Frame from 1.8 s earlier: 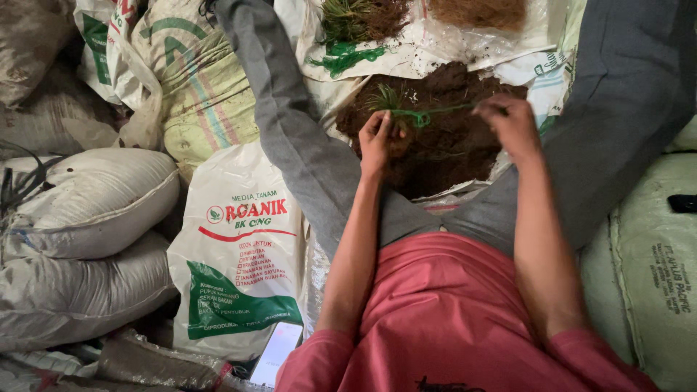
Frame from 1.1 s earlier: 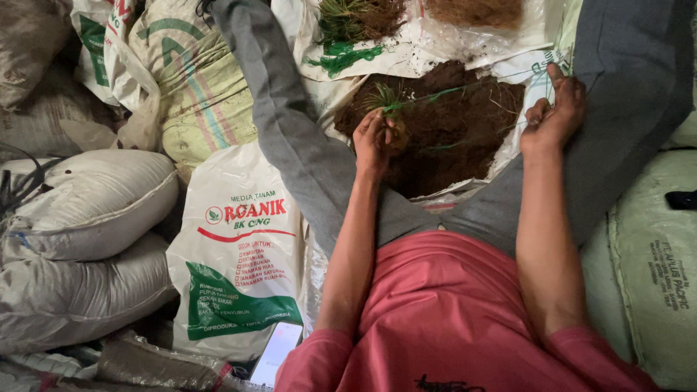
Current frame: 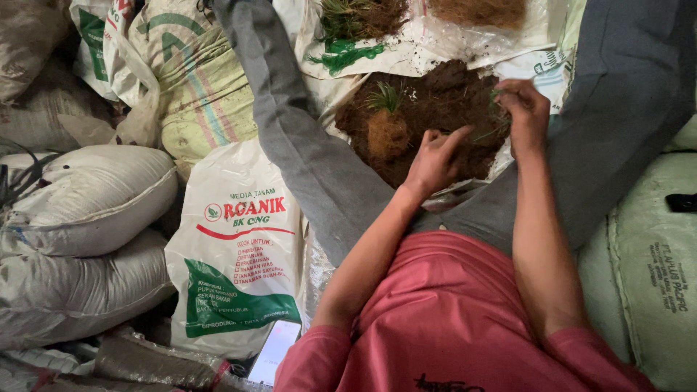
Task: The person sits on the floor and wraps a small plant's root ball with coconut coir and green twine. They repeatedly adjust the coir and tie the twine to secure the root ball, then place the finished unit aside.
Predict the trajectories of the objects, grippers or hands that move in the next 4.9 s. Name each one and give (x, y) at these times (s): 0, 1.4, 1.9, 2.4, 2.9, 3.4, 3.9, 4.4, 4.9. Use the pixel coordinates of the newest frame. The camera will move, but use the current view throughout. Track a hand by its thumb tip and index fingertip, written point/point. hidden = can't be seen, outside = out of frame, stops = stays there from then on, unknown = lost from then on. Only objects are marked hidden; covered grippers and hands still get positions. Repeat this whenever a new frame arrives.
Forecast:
small plant with coir-wrapped root ball: (387, 133) (387, 133) (387, 133) (387, 133) (387, 133) (378, 132) (377, 124) (380, 128) (383, 117)
length of green twine: (490, 118) (457, 116) (461, 117) (440, 159) (453, 158) (442, 175) (452, 164) (461, 153) (460, 157)
left hand: (459, 157)/(472, 124) (398, 121)/(406, 122) (412, 121)/(417, 125) (397, 113)/(404, 117) (405, 121)/(406, 121) (388, 134)/(378, 132) (375, 129)/(371, 131) (390, 125)/(381, 124) (405, 127)/(394, 121)
right hand: (503, 95)/(499, 88) (498, 100)/(496, 96) (488, 104)/(503, 90) (432, 139)/(431, 139) (471, 137)/(463, 122) (412, 135)/(415, 136) (407, 137)/(412, 128) (413, 132)/(410, 125) (409, 128)/(406, 120)

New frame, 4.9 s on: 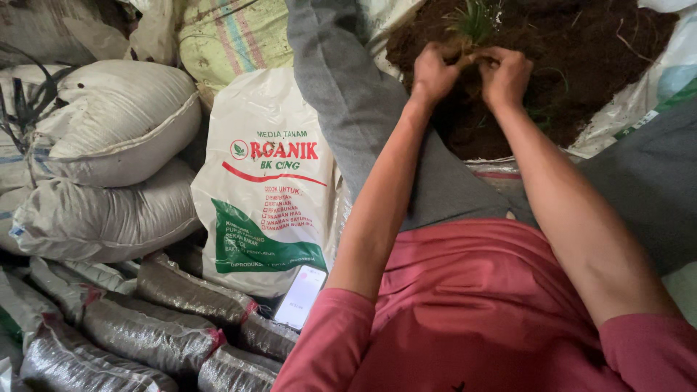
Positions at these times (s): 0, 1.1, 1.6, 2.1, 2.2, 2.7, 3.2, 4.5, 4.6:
small plant with coir-wrapped root ball: (469, 65) (514, 86) (535, 79) (515, 50) (508, 42) (501, 56) (509, 65) (503, 116) (503, 116)
length of green twine: (542, 107) hidden hidden hidden (491, 145) (497, 148) (506, 152) (533, 158) (534, 158)
left hand: (472, 57)/(457, 47) (486, 46)/(480, 62) (480, 32)/(497, 25) (452, 27)/(467, 29) (445, 24)/(457, 27) (444, 38)/(444, 44) (449, 52)/(449, 72) (471, 74)/(477, 74) (471, 75)/(476, 76)
right hand: (479, 61)/(476, 49) (543, 33)/(549, 30) (512, 54)/(507, 49) (500, 88)/(494, 91) (485, 96)/(483, 98) (476, 117)/(482, 111) (495, 110)/(500, 105) (484, 63)/(500, 60) (485, 62)/(499, 60)

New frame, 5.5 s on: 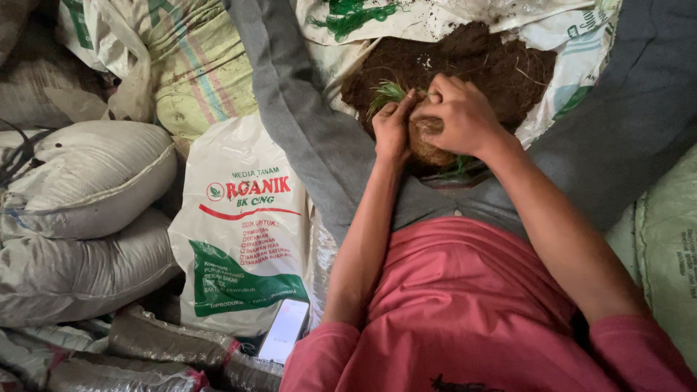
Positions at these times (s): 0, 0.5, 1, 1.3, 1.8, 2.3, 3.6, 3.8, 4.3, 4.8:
small plant with coir-wrapped root ball: (432, 139) (429, 134) (433, 135) (443, 132) (449, 126) (442, 123) (449, 131) (448, 126) (455, 114) (418, 90)
length of green twine: (462, 164) (464, 170) (470, 158) (480, 148) (481, 152) (465, 156) (505, 114) hidden hidden hidden
left hand: (409, 98)/(414, 105) (408, 96)/(411, 106) (406, 95)/(409, 103) (414, 97)/(412, 110) (411, 91)/(420, 91) (407, 93)/(427, 100) (426, 106)/(434, 94) (430, 113)/(431, 91) (413, 103)/(421, 92) (367, 92)/(391, 73)
right hand: (423, 133)/(418, 117) (415, 137)/(417, 110) (422, 125)/(419, 108) (437, 97)/(446, 90) (462, 81)/(463, 81) (466, 77)/(469, 81) (492, 52)/(494, 53) (470, 72)/(472, 71) (481, 73)/(464, 73) (433, 136)/(432, 121)

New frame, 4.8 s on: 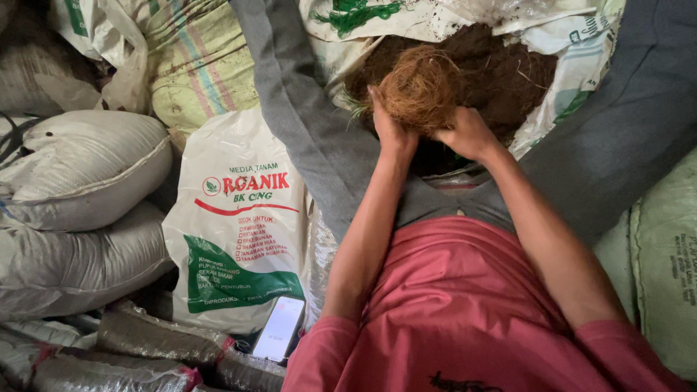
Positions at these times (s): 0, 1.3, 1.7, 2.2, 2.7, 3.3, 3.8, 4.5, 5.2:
small plant with coir-wrapped root ball: (420, 89) (425, 81) (442, 89) (462, 111) (456, 109) (460, 100) (448, 102) (426, 89) (448, 98)
length of green twine: hidden hidden (478, 152) (486, 152) (492, 152) (476, 153) (471, 159) (468, 151) (502, 106)
left hand: (369, 89)/(394, 71) (416, 85)/(415, 76) (433, 103)/(416, 68) (448, 121)/(445, 96) (445, 124)/(440, 97) (445, 103)/(443, 92) (441, 102)/(425, 83) (421, 93)/(405, 82) (434, 107)/(422, 80)
right hand: (434, 136)/(432, 121) (432, 130)/(434, 122) (461, 101)/(467, 101) (485, 58)/(490, 62) (474, 69)/(475, 67) (480, 77)/(462, 75) (472, 82)/(461, 81) (437, 113)/(440, 101) (504, 48)/(505, 46)

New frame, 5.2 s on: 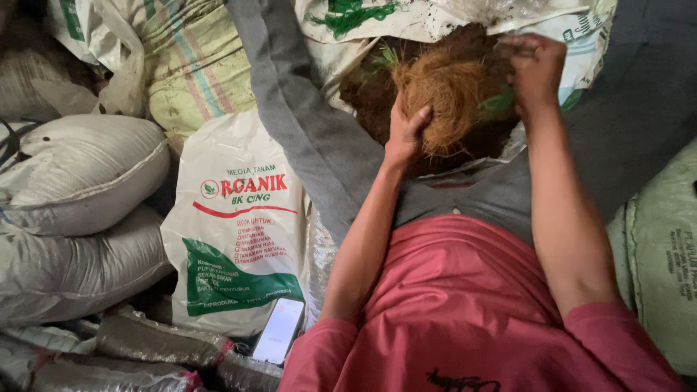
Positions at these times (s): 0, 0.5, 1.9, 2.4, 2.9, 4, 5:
small plant with coir-wrapped root ball: (443, 98) (452, 101) (440, 106) (437, 116) (445, 110) (444, 119) (417, 75)
length of green twine: (497, 105) (497, 105) (518, 73) (474, 117) hidden hidden hidden
left hand: (430, 107)/(418, 81) (448, 118)/(405, 76) (424, 108)/(404, 79) (435, 117)/(424, 82) (427, 117)/(418, 83) (408, 99)/(430, 73) (398, 84)/(404, 69)
right hand: (497, 48)/(498, 45) (495, 58)/(494, 56) (491, 67)/(497, 63) (452, 84)/(451, 80) (474, 60)/(476, 58) (446, 76)/(449, 75) (421, 121)/(429, 121)

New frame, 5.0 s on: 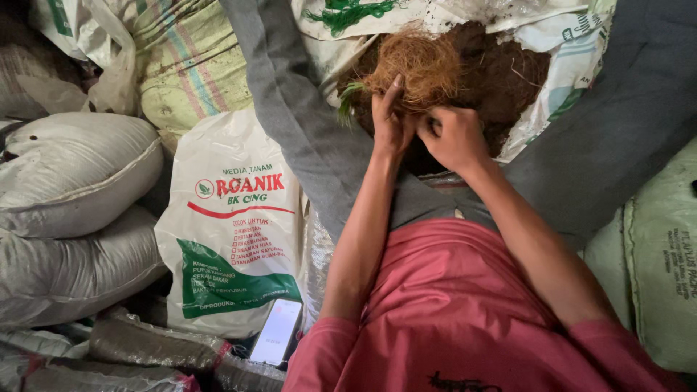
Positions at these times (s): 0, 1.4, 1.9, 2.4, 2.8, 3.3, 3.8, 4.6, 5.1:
small plant with coir-wrapped root ball: (416, 72) (428, 80) (454, 108) (397, 84) (379, 81) (373, 77) (369, 77) (417, 82) (410, 87)
length of green twine: hidden hidden hidden (452, 95) (467, 82) (485, 77) (518, 82) (483, 109) hidden
left hand: (397, 81)/(403, 66) (424, 90)/(419, 76) (427, 114)/(418, 89) (357, 93)/(393, 71) (344, 92)/(378, 63) (334, 90)/(368, 62) (332, 91)/(365, 62) (374, 85)/(411, 70) (368, 89)/(398, 72)
right hand: (420, 119)/(427, 119) (448, 96)/(459, 97) (472, 58)/(476, 58) (463, 100)/(462, 96) (493, 87)/(488, 85) (530, 77)/(525, 78) (545, 73)/(552, 69) (487, 121)/(494, 115) (459, 111)/(460, 106)

